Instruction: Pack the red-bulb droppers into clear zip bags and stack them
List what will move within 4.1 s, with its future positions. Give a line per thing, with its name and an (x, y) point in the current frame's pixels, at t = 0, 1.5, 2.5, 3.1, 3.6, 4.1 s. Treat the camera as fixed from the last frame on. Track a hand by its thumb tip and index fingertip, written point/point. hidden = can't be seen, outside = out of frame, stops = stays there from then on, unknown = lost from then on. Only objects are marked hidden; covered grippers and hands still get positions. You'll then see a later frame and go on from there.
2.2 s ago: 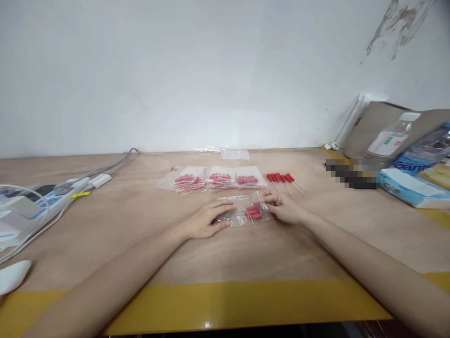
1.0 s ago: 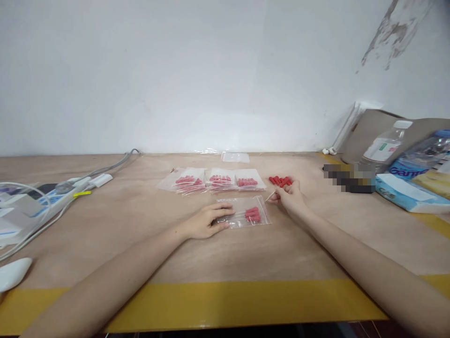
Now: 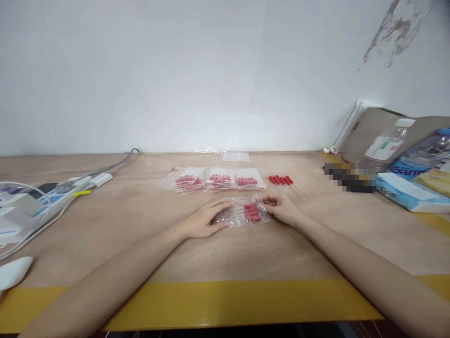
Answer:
clear zip bag of droppers: (242, 211) (242, 212) (243, 212) (242, 212) (244, 211) (251, 209)
red-bulb dropper: (275, 183) (278, 193) (252, 203) (243, 205) hidden hidden
right hand: (257, 207)/(257, 203) (273, 187)/(284, 176) (257, 205)/(260, 202) (251, 200)/(252, 207) (255, 201)/(254, 201) (259, 198)/(256, 200)

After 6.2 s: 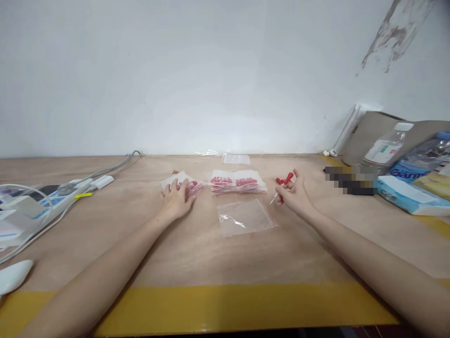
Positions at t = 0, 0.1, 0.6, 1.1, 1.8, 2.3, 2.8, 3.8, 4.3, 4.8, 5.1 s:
red-bulb dropper: (282, 189) (281, 190) (277, 195) (277, 197) (264, 206) (252, 214) (250, 214) (248, 219) stops
red-bulb dropper: (284, 186) (284, 186) (284, 186) (284, 186) (284, 186) (284, 186) (284, 186) (287, 183) (268, 197) (259, 202) (261, 202)
left hand: (196, 194)/(189, 180) (192, 193)/(191, 183) (218, 203)/(222, 193) (235, 225)/(239, 211) (235, 225)/(240, 210) (235, 225)/(240, 211) (234, 223)/(239, 213) (230, 224)/(237, 215) stops
right hand: (275, 186)/(293, 170) (274, 189)/(290, 174) (275, 191)/(286, 181) (276, 193)/(286, 181) (269, 198)/(274, 196) (264, 214)/(264, 211) (262, 215)/(265, 213) (282, 189)/(287, 179) (272, 194)/(278, 190) (266, 200)/(263, 198) (267, 200)/(265, 200)

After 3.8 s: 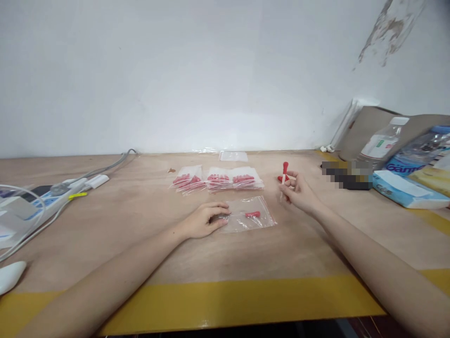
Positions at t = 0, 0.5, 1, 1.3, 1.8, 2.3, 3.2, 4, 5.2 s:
red-bulb dropper: (283, 179) (265, 194) (256, 199) (258, 199) (285, 195) (271, 204) (246, 214) hidden hidden
red-bulb dropper: (283, 182) (283, 182) (283, 182) (283, 182) (283, 182) (283, 182) (284, 184) (280, 190) (243, 212)
right hand: (278, 186)/(283, 176) (269, 191)/(274, 186) (263, 197)/(260, 195) (264, 197)/(263, 197) (293, 194)/(291, 195) (272, 205)/(271, 206) (283, 187)/(284, 187) (275, 192)/(291, 172) (281, 189)/(280, 187)

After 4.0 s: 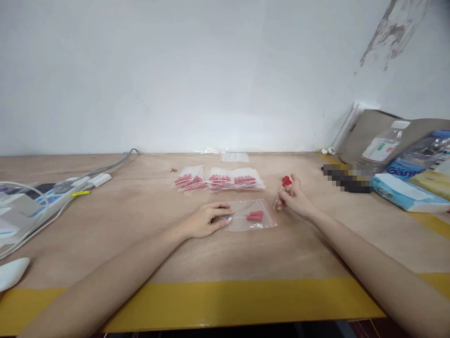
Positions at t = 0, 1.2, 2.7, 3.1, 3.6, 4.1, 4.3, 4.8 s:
red-bulb dropper: (281, 192) (244, 212) (244, 211) (244, 209) (242, 210) (241, 208) hidden hidden
red-bulb dropper: hidden (288, 184) (271, 197) (273, 193) (272, 197) (263, 200) (254, 205) hidden
right hand: (276, 193)/(292, 174) (281, 190)/(281, 188) (266, 198)/(275, 185) (271, 192)/(283, 183) (269, 195)/(281, 187) (264, 198)/(268, 194) (259, 206)/(258, 204) (287, 188)/(289, 183)

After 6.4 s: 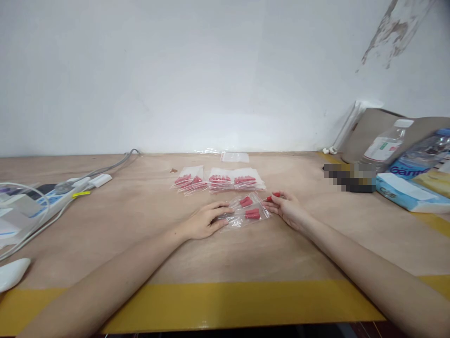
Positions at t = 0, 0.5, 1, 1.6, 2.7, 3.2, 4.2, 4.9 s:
clear zip bag: (245, 210) (244, 212) (238, 218) (231, 213) (232, 209) (230, 208) (231, 207) (248, 211)
red-bulb dropper: (268, 198) (246, 207) hidden hidden hidden hidden hidden hidden
left hand: (226, 221)/(235, 211) (227, 221)/(236, 210) (214, 208)/(225, 203) (226, 211)/(232, 202) (220, 222)/(223, 221) (217, 221)/(218, 222) (221, 222)/(224, 221) (229, 215)/(233, 200)
right hand: (268, 197)/(274, 195) (258, 208)/(257, 205) (265, 199)/(262, 196) (249, 213)/(245, 201) (249, 218)/(250, 219) (246, 219)/(247, 221) (244, 215)/(246, 220) (264, 219)/(254, 220)

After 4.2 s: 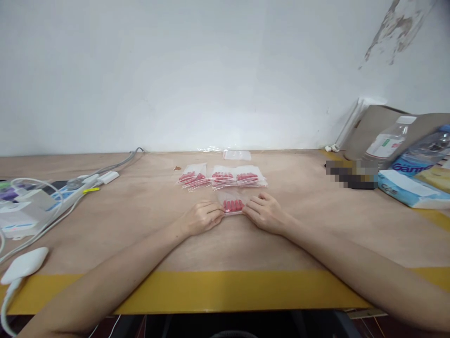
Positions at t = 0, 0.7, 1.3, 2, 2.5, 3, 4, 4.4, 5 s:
clear zip bag of droppers: (248, 176) (248, 176) (248, 176) (247, 174) (236, 195) (238, 194) (238, 194) (246, 190) (279, 177)
clear zip bag: (233, 202) (250, 205) (275, 177) (279, 178) stops
left hand: (224, 216)/(226, 216) (231, 209)/(236, 196) (240, 184)/(245, 178) (240, 183)/(243, 181) (226, 210)/(228, 209) (230, 207)/(226, 209) (228, 207)/(225, 210) (230, 209)/(233, 199) (244, 183)/(248, 177)
right hand: (246, 210)/(248, 215) (265, 214)/(255, 215) (276, 187)/(274, 182) (257, 185)/(254, 179) (251, 207)/(246, 206) (250, 206)/(251, 207) (252, 203)/(256, 207) (263, 193)/(255, 193) (292, 181)/(289, 177)

